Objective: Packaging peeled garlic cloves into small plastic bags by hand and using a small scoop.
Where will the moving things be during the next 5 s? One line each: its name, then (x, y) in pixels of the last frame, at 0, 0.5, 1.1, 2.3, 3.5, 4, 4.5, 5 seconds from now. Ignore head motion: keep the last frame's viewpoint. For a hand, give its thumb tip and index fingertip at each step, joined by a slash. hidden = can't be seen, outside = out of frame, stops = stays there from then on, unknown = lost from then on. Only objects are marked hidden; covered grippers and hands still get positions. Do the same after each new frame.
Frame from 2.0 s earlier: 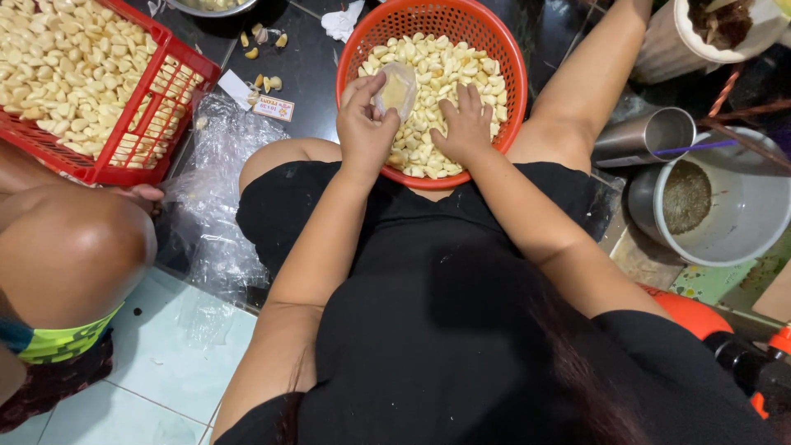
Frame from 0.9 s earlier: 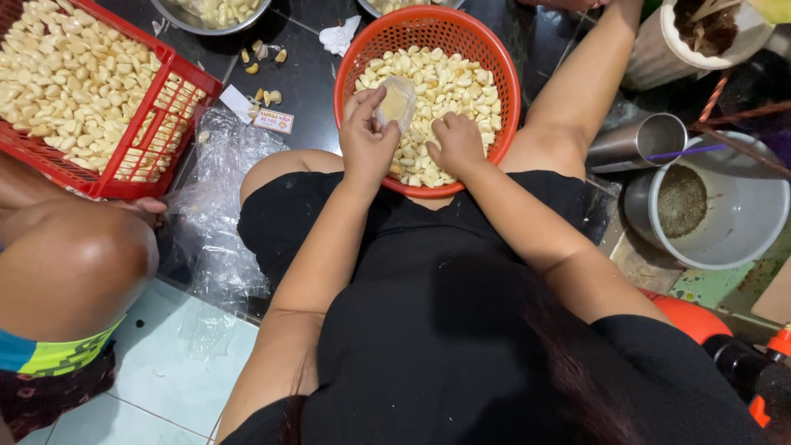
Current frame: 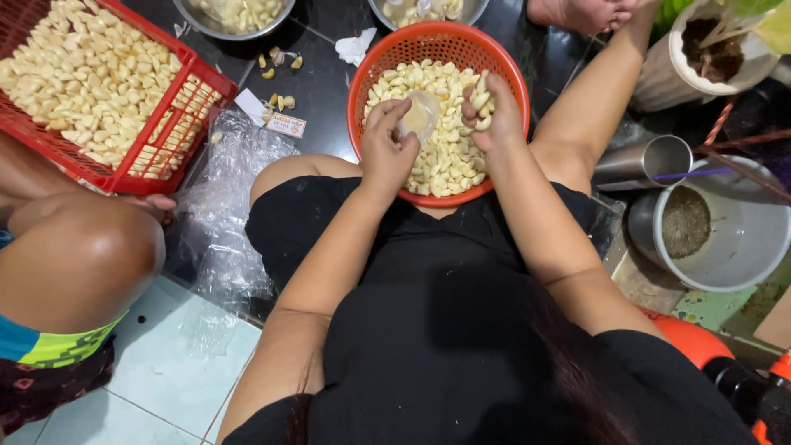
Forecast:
small clear plastic bag: (419, 117) (422, 118) (417, 112) (377, 93) (388, 99) (393, 104) (422, 112) (421, 115)
handful of peeled garlic cloves: (480, 101) (451, 84) hidden hidden hidden hidden hidden hidden
handful of peeled garlic cloves: hidden hidden hidden hidden hidden hidden (479, 67) (448, 83)
left hand: (409, 132)/(409, 101) (415, 134)/(416, 102) (405, 128)/(405, 95) (370, 106)/(364, 77) (377, 113)/(375, 84) (382, 121)/(376, 85) (411, 127)/(411, 95) (409, 131)/(408, 99)
right hand: (489, 75)/(477, 85) (465, 62)/(458, 65) (449, 88)/(424, 60) (414, 158)/(424, 135) (404, 165)/(412, 143) (409, 164)/(407, 143) (498, 47)/(480, 42) (464, 59)/(443, 58)

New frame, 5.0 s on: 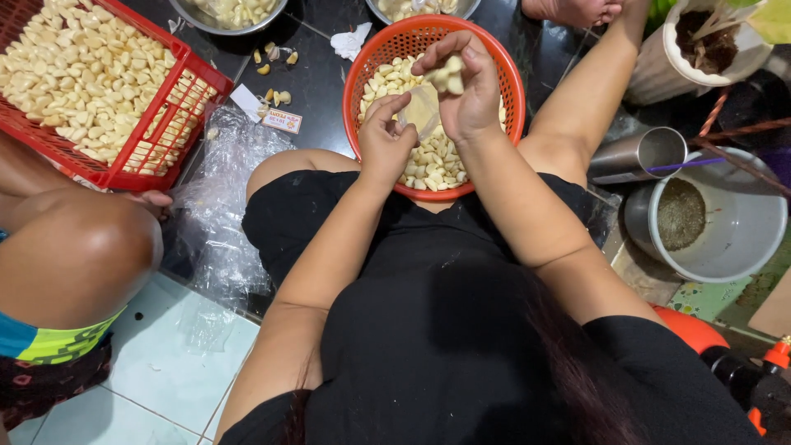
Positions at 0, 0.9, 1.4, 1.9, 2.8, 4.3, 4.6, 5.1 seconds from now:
small clear plastic bag: (420, 111) (400, 119) (396, 107) (406, 93) (405, 98) (407, 93) (439, 101) (403, 122)
left hand: (408, 127)/(408, 95) (385, 90)/(373, 72) (395, 86)/(382, 89) (390, 56)/(372, 58) (376, 71)/(373, 70) (421, 117)/(422, 133) (425, 136)/(417, 153) (403, 126)/(396, 121)
right hand: (463, 52)/(443, 52) (411, 89)/(411, 67) (430, 77)/(406, 70) (435, 52)/(432, 39) (434, 55)/(439, 52) (473, 52)/(450, 40) (421, 127)/(376, 115) (472, 97)/(488, 105)

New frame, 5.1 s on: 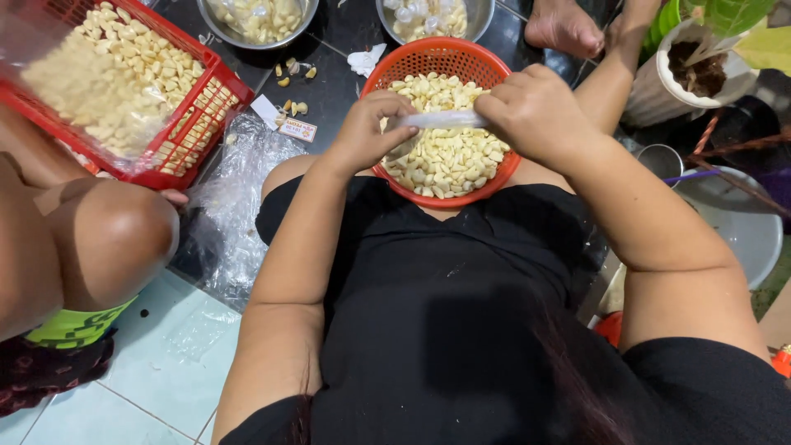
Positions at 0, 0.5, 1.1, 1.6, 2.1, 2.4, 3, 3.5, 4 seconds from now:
small clear plastic bag: (418, 126) (457, 121) (410, 110) (433, 110) (435, 132) (439, 136) (444, 108) (443, 103) (461, 115)
left hand: (417, 130)/(412, 125) (462, 67)/(457, 78) (395, 65)/(390, 85) (420, 88)/(439, 91) (378, 101)/(433, 115) (408, 105)/(433, 117) (463, 173)/(444, 132) (461, 177)/(445, 119) (454, 135)/(435, 122)
right hand: (483, 104)/(497, 111) (439, 70)/(435, 66) (411, 112)/(405, 122) (443, 82)/(463, 93) (436, 100)/(451, 97) (431, 98)/(447, 95) (436, 117)/(452, 118) (443, 102)/(448, 105) (458, 93)/(455, 99)

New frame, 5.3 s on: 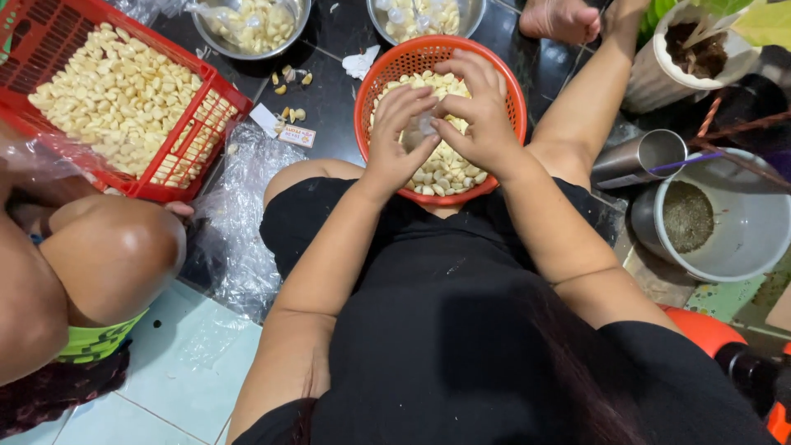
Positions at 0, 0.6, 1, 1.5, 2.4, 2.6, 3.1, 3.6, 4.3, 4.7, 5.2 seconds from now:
round red plastic colander: (440, 120) (440, 120) (434, 122) (438, 118) (488, 103) (492, 118) (465, 139) (444, 138) (448, 123) stops
small clear plastic bag: (420, 129) (428, 113) outside (420, 6) hidden hidden hidden hidden hidden hidden hidden
left hand: (441, 133)/(436, 102) (416, 143)/(398, 114) (369, 132)/(349, 119) (369, 112)/(356, 113) (396, 108)/(387, 109) (403, 123)/(390, 127) (387, 144)/(402, 140) (396, 139)/(385, 129) (338, 178)/(323, 168) (335, 135)/(340, 125) (272, 216)/(253, 218)
right hand: (431, 120)/(437, 123) (447, 82)/(449, 89) outside (502, 99)/(521, 81) (571, 86)/(573, 82) (566, 105)/(571, 103) (542, 114)/(548, 109) (512, 118)/(517, 115) (535, 182)/(544, 163) (556, 134)/(562, 129) (524, 140)/(530, 136)

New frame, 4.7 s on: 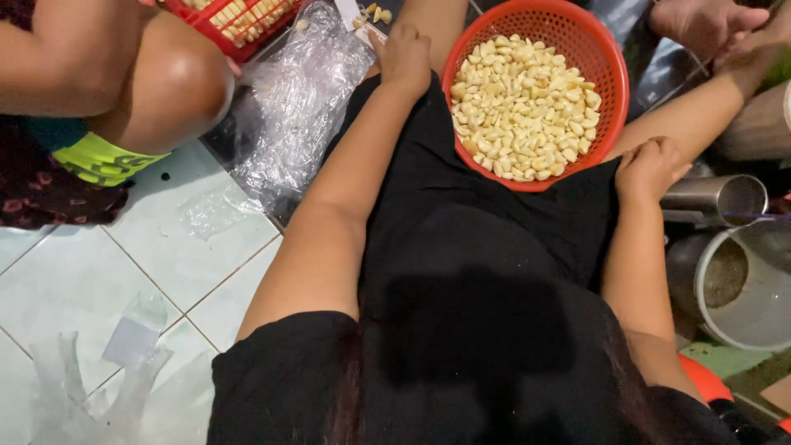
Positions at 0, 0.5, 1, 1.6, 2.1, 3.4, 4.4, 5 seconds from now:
small clear plastic bag: hidden (289, 100) (320, 51) (580, 76) (546, 35) (524, 79) (520, 59) (538, 40)
left hand: (417, 61)/(425, 53) (315, 122)/(294, 116) (335, 69)/(332, 77) (551, 95)/(548, 96) (566, 113)/(556, 83) (527, 124)/(522, 99) (499, 86)/(519, 81) (500, 59)/(515, 39)
right hand: (633, 152)/(640, 150) (605, 144)/(613, 143) (605, 135)/(612, 137) (607, 88)/(614, 76) (570, 101)/(573, 101) (558, 84)/(552, 89) (566, 86)/(596, 59) (552, 100)/(580, 75)

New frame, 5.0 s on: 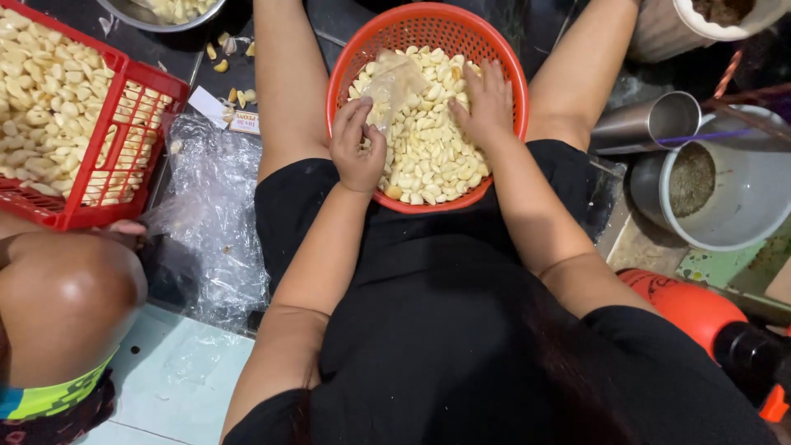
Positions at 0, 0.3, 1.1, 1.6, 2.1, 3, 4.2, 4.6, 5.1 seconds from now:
small clear plastic bag: (393, 89) (390, 92) (392, 100) (389, 111) (384, 118) (408, 128) (437, 120) (430, 121) (390, 99)
handful of peeled garlic cloves: hidden hidden hidden hidden hidden (456, 126) (462, 104) hidden hidden
left hand: (368, 122)/(369, 102) (364, 124)/(366, 103) (365, 127)/(370, 107) (359, 137)/(369, 116) (389, 141)/(375, 113) (397, 152)/(400, 114) (428, 138)/(431, 99) (422, 137)/(423, 96) (379, 116)/(372, 65)
right hand: (449, 103)/(464, 66) (420, 145)/(424, 117) (418, 165)/(435, 129) (421, 169)/(435, 147) (418, 167)/(426, 146) (465, 100)/(458, 102) (477, 104)/(477, 88) (491, 129)/(462, 85) (427, 84)/(429, 60)

